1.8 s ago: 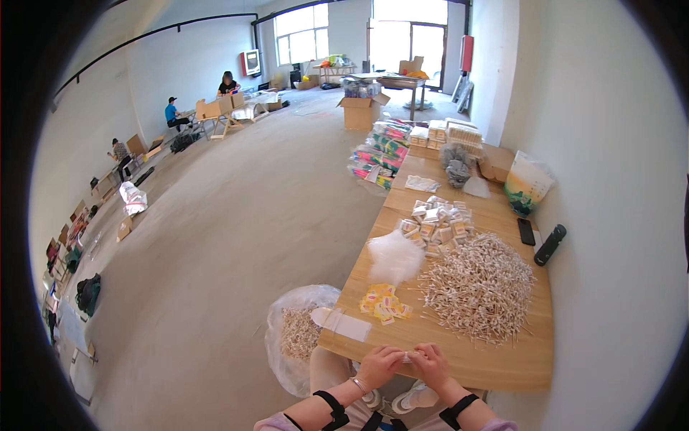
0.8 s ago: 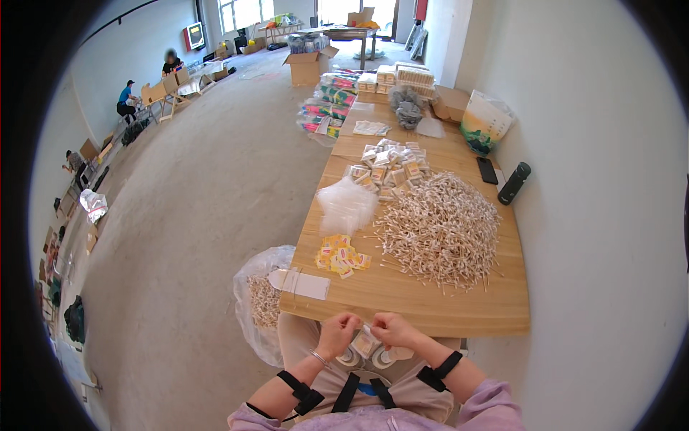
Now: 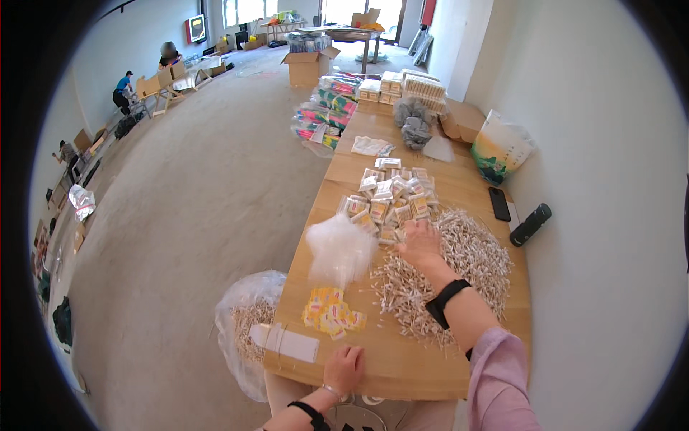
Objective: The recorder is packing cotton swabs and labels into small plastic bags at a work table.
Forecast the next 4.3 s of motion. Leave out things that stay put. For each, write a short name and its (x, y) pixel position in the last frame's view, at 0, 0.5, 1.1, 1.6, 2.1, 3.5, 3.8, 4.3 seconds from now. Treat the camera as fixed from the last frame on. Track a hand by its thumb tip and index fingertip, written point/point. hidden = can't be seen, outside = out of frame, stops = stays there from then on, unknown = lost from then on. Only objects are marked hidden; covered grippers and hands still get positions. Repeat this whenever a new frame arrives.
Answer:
filled packet of cotton swabs: (402, 233) (395, 216) (414, 214) stops
right hand: (400, 243)/(408, 224) (399, 228)/(405, 197) (442, 226)/(449, 227) (434, 216)/(433, 211) (472, 230)/(471, 229) (439, 230)/(439, 217) (439, 227)/(442, 220) (445, 219)/(447, 210)

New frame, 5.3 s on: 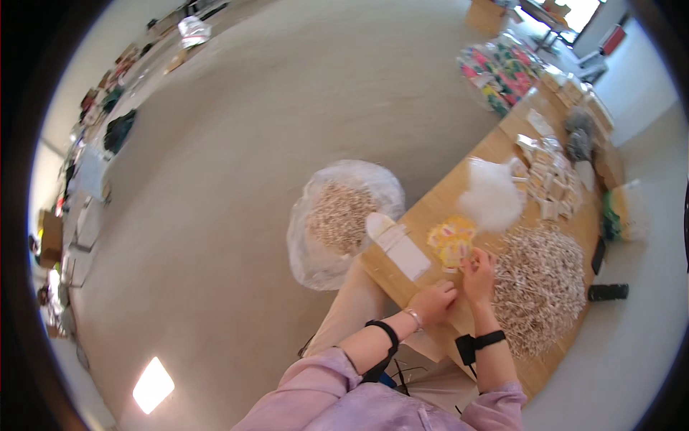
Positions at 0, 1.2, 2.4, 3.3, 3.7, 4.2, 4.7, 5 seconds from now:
small clear plastic bag: (468, 258) (510, 230) (487, 254) (486, 266) stops
left hand: (449, 304)/(451, 298) (444, 284)/(446, 281) (265, 324)/(267, 321) (266, 301)/(256, 288) (259, 310)/(247, 293) (245, 326)/(232, 310) (248, 322)/(235, 306) (252, 317)/(241, 300)
right hand: (466, 261)/(472, 252) (524, 226)/(519, 232) (482, 264)/(487, 265) (360, 329)/(361, 323) (353, 313)/(358, 313) (359, 318)/(365, 315) (353, 310)/(361, 309) (353, 311)/(361, 312)

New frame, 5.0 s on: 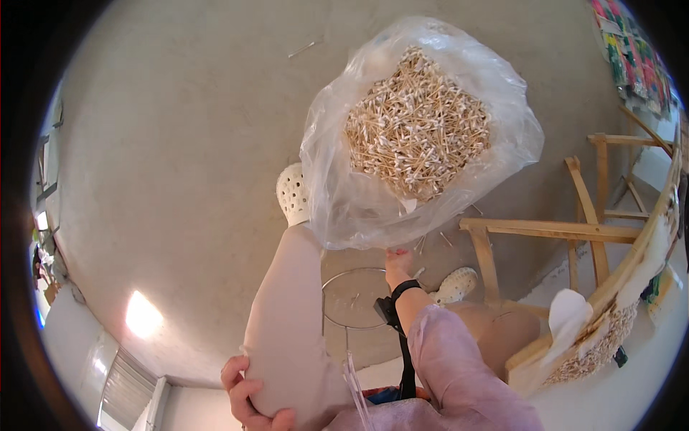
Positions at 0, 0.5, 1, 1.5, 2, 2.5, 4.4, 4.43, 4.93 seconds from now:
yellow paper label: hidden hidden hidden hidden (415, 306) (484, 401) (574, 351) stops
left hand: (291, 416)/(256, 383) (284, 427)/(246, 394) (284, 430)/(245, 394) (280, 424)/(244, 385) (323, 373)/(305, 363) (496, 409)/(493, 403) (420, 384)/(423, 373) (422, 381)/(427, 369) (374, 381)/(377, 361)
right hand: (386, 247)/(395, 248) (377, 248)/(381, 243) (379, 248)/(388, 243) (383, 239)/(390, 236) (428, 313)/(434, 303) (507, 411)/(506, 406) (548, 360)/(551, 353) (534, 366)/(538, 357) (383, 381)/(380, 363)

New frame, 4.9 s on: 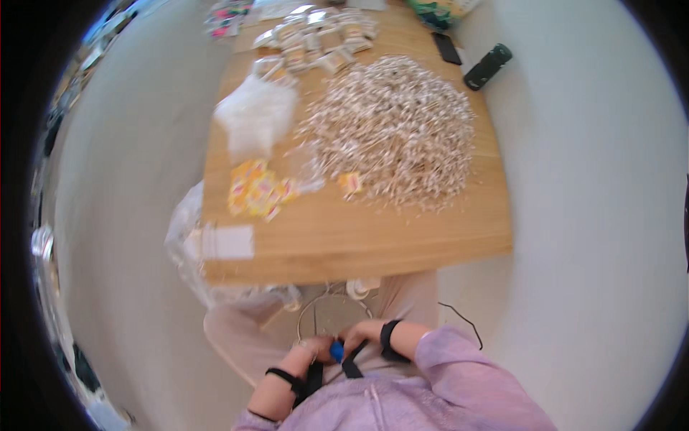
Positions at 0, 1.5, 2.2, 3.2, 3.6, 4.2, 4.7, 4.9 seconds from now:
left hand: (337, 365)/(337, 351) (420, 341)/(428, 330) (291, 320)/(296, 306) (289, 317)/(293, 302) (361, 321)/(365, 308) (394, 326)/(403, 298) (372, 294)/(374, 275) (344, 296)/(339, 282)

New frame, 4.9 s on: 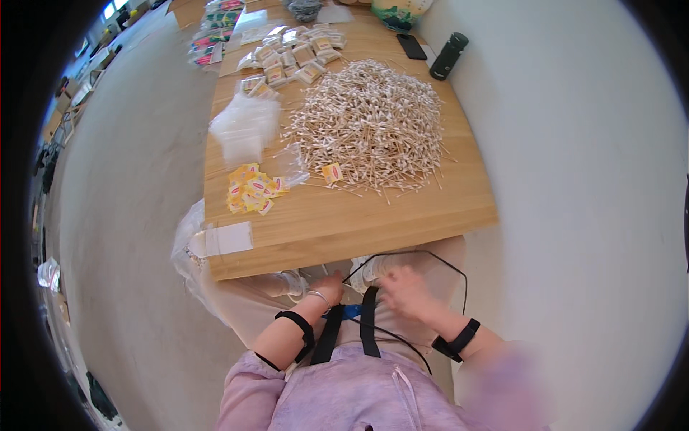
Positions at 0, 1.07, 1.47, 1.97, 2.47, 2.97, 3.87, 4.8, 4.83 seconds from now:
small clear plastic bag: (291, 166) (291, 166) (291, 166) (291, 166) (291, 166) (286, 130) (192, 227) (179, 239) (177, 240)
left hand: (342, 290)/(336, 279) (376, 301)/(375, 281) (306, 286)/(307, 268) (249, 250)/(240, 239) (262, 233)/(242, 217) (252, 234)/(235, 220) (202, 246)/(206, 240) (184, 267)/(190, 263) (184, 267)/(190, 264)
right hand: (385, 295)/(383, 285) (391, 285)/(390, 269) (420, 239)/(416, 230) (332, 221)/(324, 208) (311, 194)/(304, 181) (309, 143)/(309, 139) (215, 243)/(213, 242) (185, 227)/(186, 213) (185, 218)/(186, 207)

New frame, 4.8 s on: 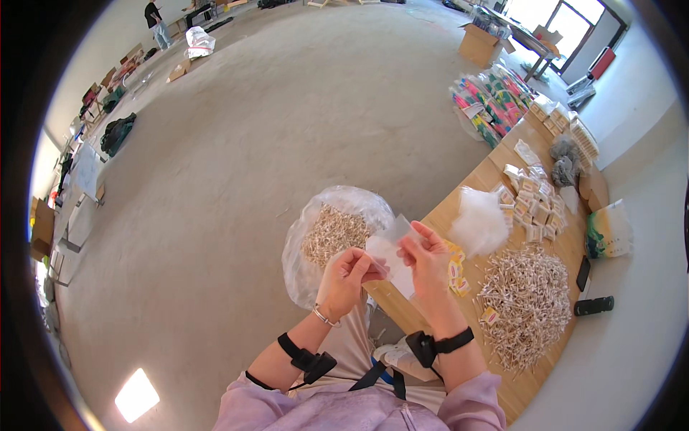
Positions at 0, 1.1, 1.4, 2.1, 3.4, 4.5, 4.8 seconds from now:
small clear plastic bag: (392, 240) (389, 265) (374, 258) (358, 233) (369, 245) (369, 242) (377, 244)
left hand: (366, 255)/(372, 259) (383, 280)/(382, 283) (374, 275)/(373, 278) (349, 224)/(344, 222) (370, 256)/(346, 245) (374, 262)/(359, 252) (360, 272)/(356, 257)
right hand: (411, 236)/(413, 224) (396, 276)/(398, 275) (389, 274)/(392, 275) (368, 226)/(373, 225) (390, 242)/(390, 240) (392, 245)/(394, 246) (401, 246)/(402, 241)

